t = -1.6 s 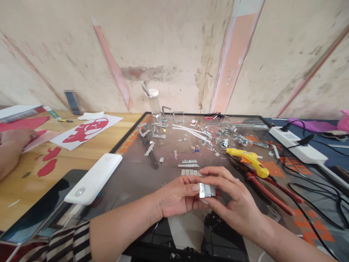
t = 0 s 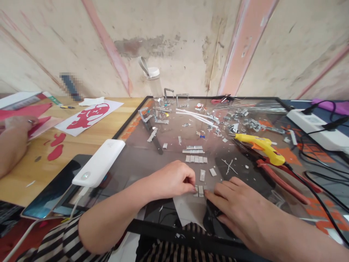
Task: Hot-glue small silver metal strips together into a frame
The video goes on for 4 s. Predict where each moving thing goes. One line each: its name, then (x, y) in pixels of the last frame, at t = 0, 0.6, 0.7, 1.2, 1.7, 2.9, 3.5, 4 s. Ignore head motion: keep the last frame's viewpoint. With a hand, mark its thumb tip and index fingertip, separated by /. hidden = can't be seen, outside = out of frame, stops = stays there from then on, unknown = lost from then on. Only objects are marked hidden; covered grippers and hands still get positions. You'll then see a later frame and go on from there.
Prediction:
row of three silver metal strips: (201, 191) (201, 193) (201, 193) (200, 193) (199, 195) (192, 180) hidden hidden
small silver metal strip: (202, 175) (202, 175) (202, 175) (202, 175) (202, 175) (202, 175) (214, 169) (217, 173)
left hand: (195, 191)/(193, 192) (195, 199)/(196, 188) (196, 199)/(198, 189) (196, 198)/(196, 194) (195, 199)/(197, 194) (193, 188)/(190, 179) (205, 172)/(198, 177) (204, 162)/(193, 178)
right hand: (220, 212)/(211, 204) (212, 202)/(211, 200) (209, 202)/(209, 199) (207, 196)/(204, 197) (208, 199)/(202, 197) (210, 178)/(206, 169) (217, 174)/(214, 163) (218, 179)/(217, 166)

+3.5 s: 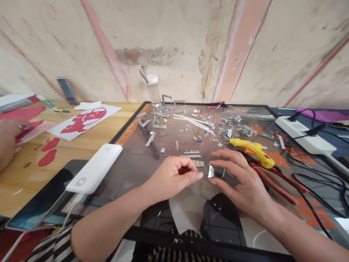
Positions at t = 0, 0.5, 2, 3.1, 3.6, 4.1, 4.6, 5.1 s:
small silver metal strip: (211, 172) (214, 175) (213, 177) (213, 176) (213, 176) (208, 182) (211, 191) (207, 195)
left hand: (203, 175)/(196, 180) (202, 166)/(191, 181) (207, 175)/(203, 184) (208, 176)/(206, 183) (209, 178)/(208, 180) (211, 184)/(204, 178) (215, 206)/(210, 190) (213, 196)/(215, 176)
right hand: (213, 177)/(211, 167) (215, 181)/(214, 170) (215, 183)/(214, 171) (217, 182)/(215, 171) (216, 181)/(214, 170) (209, 189)/(208, 178) (215, 181)/(212, 184) (221, 175)/(224, 180)

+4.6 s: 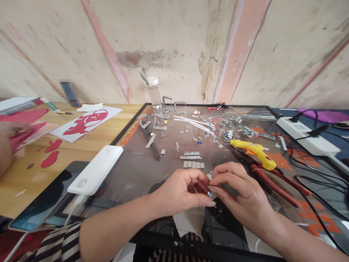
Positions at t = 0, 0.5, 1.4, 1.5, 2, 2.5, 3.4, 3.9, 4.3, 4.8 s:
yellow hot glue gun: (256, 150) (256, 150) (256, 150) (256, 150) (256, 150) (253, 149) (243, 141) (243, 142) (235, 153) (235, 149)
small silver metal strip: (210, 194) (207, 197) (207, 200) (206, 201) (198, 184) (198, 162) (192, 158) (196, 160) (196, 160) (202, 167)
left hand: (215, 208)/(210, 192) (212, 198)/(215, 178) (210, 207)/(217, 174) (210, 208)/(218, 175) (203, 175)/(208, 174) (198, 169)/(201, 155) (191, 161)/(196, 153) (196, 164)/(197, 153) (197, 169)/(197, 153) (204, 178)/(201, 161)
right hand: (215, 183)/(212, 186) (221, 177)/(224, 182) (224, 173)/(229, 179) (226, 171)/(228, 176) (238, 155)/(243, 163) (254, 154)/(259, 152) (245, 154)/(247, 145) (240, 155)/(240, 158) (230, 160)/(234, 171) (220, 168)/(224, 164)

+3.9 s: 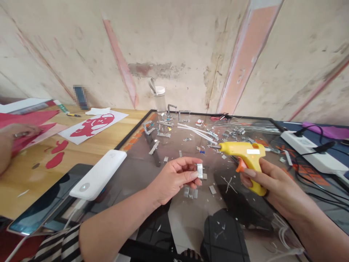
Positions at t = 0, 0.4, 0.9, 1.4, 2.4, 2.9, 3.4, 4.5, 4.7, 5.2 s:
yellow hot glue gun: (247, 156) (240, 167) (240, 163) (234, 168) (252, 158) (234, 169) (230, 171) (231, 171) (230, 173) (228, 172)
small silver metal strip: (200, 171) (200, 171) (206, 178) (212, 185) (198, 168) (198, 172) (197, 173) (196, 170) stops
left hand: (199, 175)/(201, 163) (201, 181)/(201, 164) (208, 190)/(205, 172) (213, 191)/(209, 179) (198, 172)/(199, 169) (195, 173)/(195, 165) (195, 174)/(196, 165) (193, 172)/(194, 162) stops
right hand: (244, 168)/(244, 171) (234, 174)/(238, 184) (224, 181)/(228, 177) (214, 185)/(217, 186) (236, 178)/(242, 182) (233, 175)/(234, 188) (228, 179)/(230, 192) stops

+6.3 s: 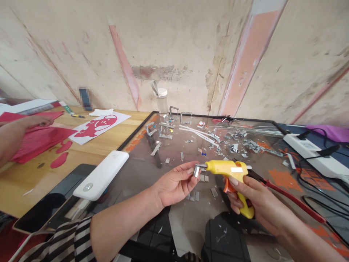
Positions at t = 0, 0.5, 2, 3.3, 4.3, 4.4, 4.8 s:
yellow hot glue gun: (233, 171) (242, 169) (223, 182) (232, 176) (251, 159) (253, 159) (238, 169)
small silver metal strip: (197, 171) (201, 175) (213, 205) (214, 198) (206, 182) (205, 181) (198, 171)
left hand: (195, 171)/(196, 163) (199, 176)/(200, 163) (212, 209)/(214, 198) (210, 201)/(212, 175) (204, 184)/(205, 170) (202, 182)/(203, 170) (195, 171)/(196, 164)
right hand: (229, 178)/(234, 193) (235, 178)/(236, 184) (220, 210)/(221, 208) (224, 200)/(225, 199) (235, 173)/(242, 177) (235, 172)/(241, 175) (234, 184)/(234, 189)

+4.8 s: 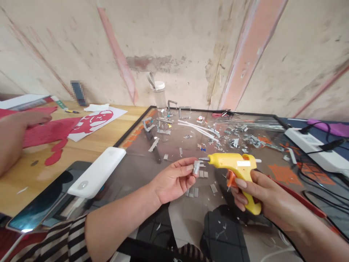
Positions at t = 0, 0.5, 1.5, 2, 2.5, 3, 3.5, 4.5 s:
yellow hot glue gun: (238, 165) (237, 166) (229, 171) (238, 168) (236, 171) (239, 168) stops
right hand: (234, 182)/(234, 186) (233, 179)/(231, 185) (226, 181)/(230, 193) (230, 178)/(238, 194) (228, 183)/(239, 198) (230, 180)/(242, 195) (231, 181)/(245, 197) (231, 180)/(246, 196)

